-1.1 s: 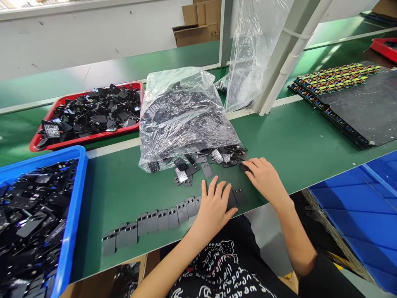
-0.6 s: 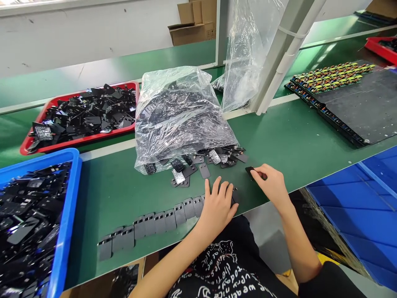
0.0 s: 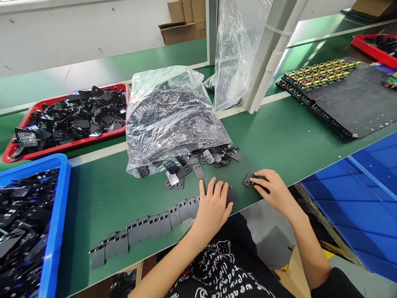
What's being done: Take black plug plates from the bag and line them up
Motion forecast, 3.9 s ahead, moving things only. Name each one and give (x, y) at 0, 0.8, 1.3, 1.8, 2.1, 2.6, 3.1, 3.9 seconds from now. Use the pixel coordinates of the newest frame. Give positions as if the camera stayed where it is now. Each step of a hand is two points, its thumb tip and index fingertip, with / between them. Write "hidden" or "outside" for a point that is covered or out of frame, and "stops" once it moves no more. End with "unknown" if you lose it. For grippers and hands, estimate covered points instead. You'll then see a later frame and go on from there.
black plug plate: (249, 180) (232, 195) hidden hidden hidden hidden hidden hidden
black plug plate: hidden hidden hidden (225, 151) (249, 166) (247, 178) hidden hidden
black plug plate: hidden hidden hidden hidden hidden hidden (226, 160) (255, 180)
left hand: (232, 200)/(228, 185) (232, 202)/(227, 184) (245, 197)/(237, 181) (250, 188)/(239, 174) (248, 194)/(238, 179) (244, 195)/(235, 181) (250, 191)/(241, 176) unknown
right hand: (255, 184)/(249, 181) (247, 175)/(242, 178) (258, 186)/(248, 181) (225, 148)/(227, 150) (252, 158)/(250, 161) (254, 187)/(246, 180) (227, 161)/(225, 159) (264, 191)/(256, 185)

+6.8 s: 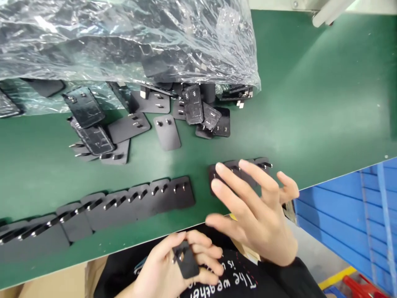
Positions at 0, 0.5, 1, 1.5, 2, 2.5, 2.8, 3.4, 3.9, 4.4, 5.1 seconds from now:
bunch of black plug plates: (186, 259) (195, 262) (203, 246) (199, 254) (165, 287) outside (127, 294) (126, 295) (123, 289) (135, 288) outside
black plug plate: hidden hidden hidden hidden (124, 216) (124, 216) (124, 216) outside hidden hidden hidden
black plug plate: hidden hidden hidden hidden (142, 209) (142, 209) (130, 232) (114, 280) hidden hidden hidden
black plug plate: (161, 196) (161, 196) (161, 196) (161, 196) (161, 196) (161, 196) (161, 196) (161, 196) (161, 196) (140, 287) hidden
left hand: (190, 232)/(209, 247) (203, 231)/(206, 256) (217, 223)/(206, 252) (216, 232)/(205, 265) (187, 251)/(174, 288) (160, 260)/outside (140, 253)/(149, 282) (137, 254)/(150, 261) (134, 252)/(136, 286) (138, 254)/(160, 262) outside
right hand: (207, 213)/(204, 187) (295, 245)/(264, 224) (283, 167)/(284, 149) (283, 168)/(283, 149) (281, 188)/(279, 178) (168, 230)/(160, 207) (120, 259)/(118, 230) outside/(91, 263) (157, 231)/(148, 194) outside/(126, 272) (55, 271)/(30, 249)

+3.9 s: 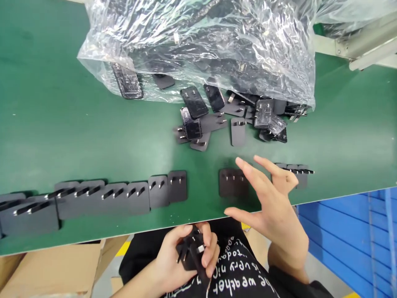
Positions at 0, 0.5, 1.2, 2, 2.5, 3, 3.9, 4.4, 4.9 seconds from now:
bunch of black plug plates: (192, 250) (200, 252) (143, 284) outside outside outside hidden hidden hidden
black plug plate: (227, 182) (228, 240) hidden hidden hidden hidden hidden hidden hidden
left hand: (193, 223)/(205, 248) (197, 225)/(218, 234) (141, 258)/(165, 267) outside/(96, 286) outside/(74, 280) outside/(51, 285) unknown
right hand: (228, 203)/(241, 168) (227, 256)/(223, 225) (154, 219)/(148, 195) outside outside outside unknown

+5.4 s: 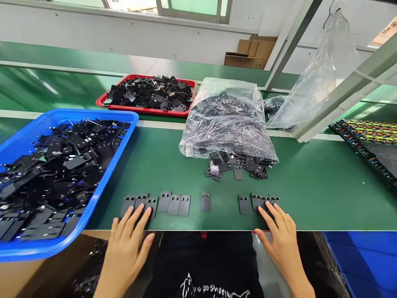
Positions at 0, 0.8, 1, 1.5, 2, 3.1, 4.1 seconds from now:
black plug plate: (128, 206) (185, 199) (185, 199) (186, 219) (169, 228) (192, 224) (194, 216)
black plug plate: (140, 205) (195, 199) (195, 199) hidden hidden (208, 221) (209, 214)
black plug plate: (151, 207) (204, 203) hidden hidden hidden (225, 217) (225, 211)
black plug plate: (164, 202) (164, 202) hidden hidden hidden (242, 214) (238, 212)
left hand: (149, 233)/(151, 210) (191, 241)/(199, 222) (160, 248)/(172, 233) (151, 245)/(160, 234) (175, 238)/(180, 225) (205, 194)/(235, 198) (206, 190)/(225, 200)
right hand: (258, 227)/(259, 209) (258, 223)/(262, 205) (198, 224)/(205, 194) (176, 241)/(183, 206) (177, 241)/(183, 211) (279, 251)/(278, 212) (222, 227)/(225, 195)

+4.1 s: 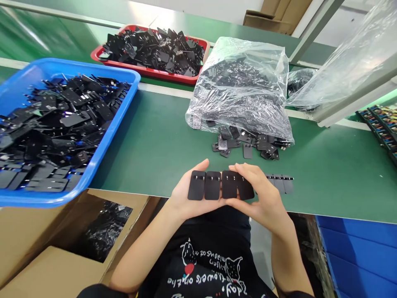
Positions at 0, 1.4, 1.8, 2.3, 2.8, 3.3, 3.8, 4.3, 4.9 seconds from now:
black plug plate: (197, 185) (172, 142) (171, 160) (166, 149) (149, 143) (149, 141) hidden hidden hidden
black plug plate: (212, 185) (187, 140) (193, 157) (186, 146) (172, 140) (169, 138) hidden hidden hidden
black plug plate: (229, 185) (200, 137) (212, 152) (203, 141) (191, 134) (185, 131) hidden hidden hidden
black plug plate: (244, 186) (214, 135) (231, 147) (221, 137) (210, 129) (202, 126) hidden hidden hidden
left hand: (211, 162)/(232, 172) (176, 119)/(207, 124) (175, 124)/(220, 129) (166, 114)/(211, 121) (147, 104)/(199, 113) (150, 110)/(186, 109) (21, 105)/(82, 85) (133, 119)/(160, 120) (226, 192)/(228, 168)
right hand: (226, 198)/(236, 164) (255, 179)/(255, 166) (254, 177)/(255, 164) (253, 178)/(254, 166) (253, 178)/(252, 166) (252, 179)/(251, 167) (254, 178)/(253, 166) (215, 191)/(222, 166) (225, 197)/(234, 168)

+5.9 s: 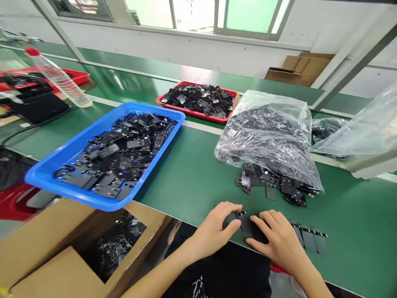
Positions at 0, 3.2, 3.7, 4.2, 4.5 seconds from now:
black plug plate: (233, 222) hidden hidden (186, 239) (198, 236)
black plug plate: (246, 225) hidden hidden (199, 238) (214, 234)
black plug plate: hidden hidden hidden (212, 239) (228, 238)
black plug plate: hidden hidden hidden (232, 233) (248, 235)

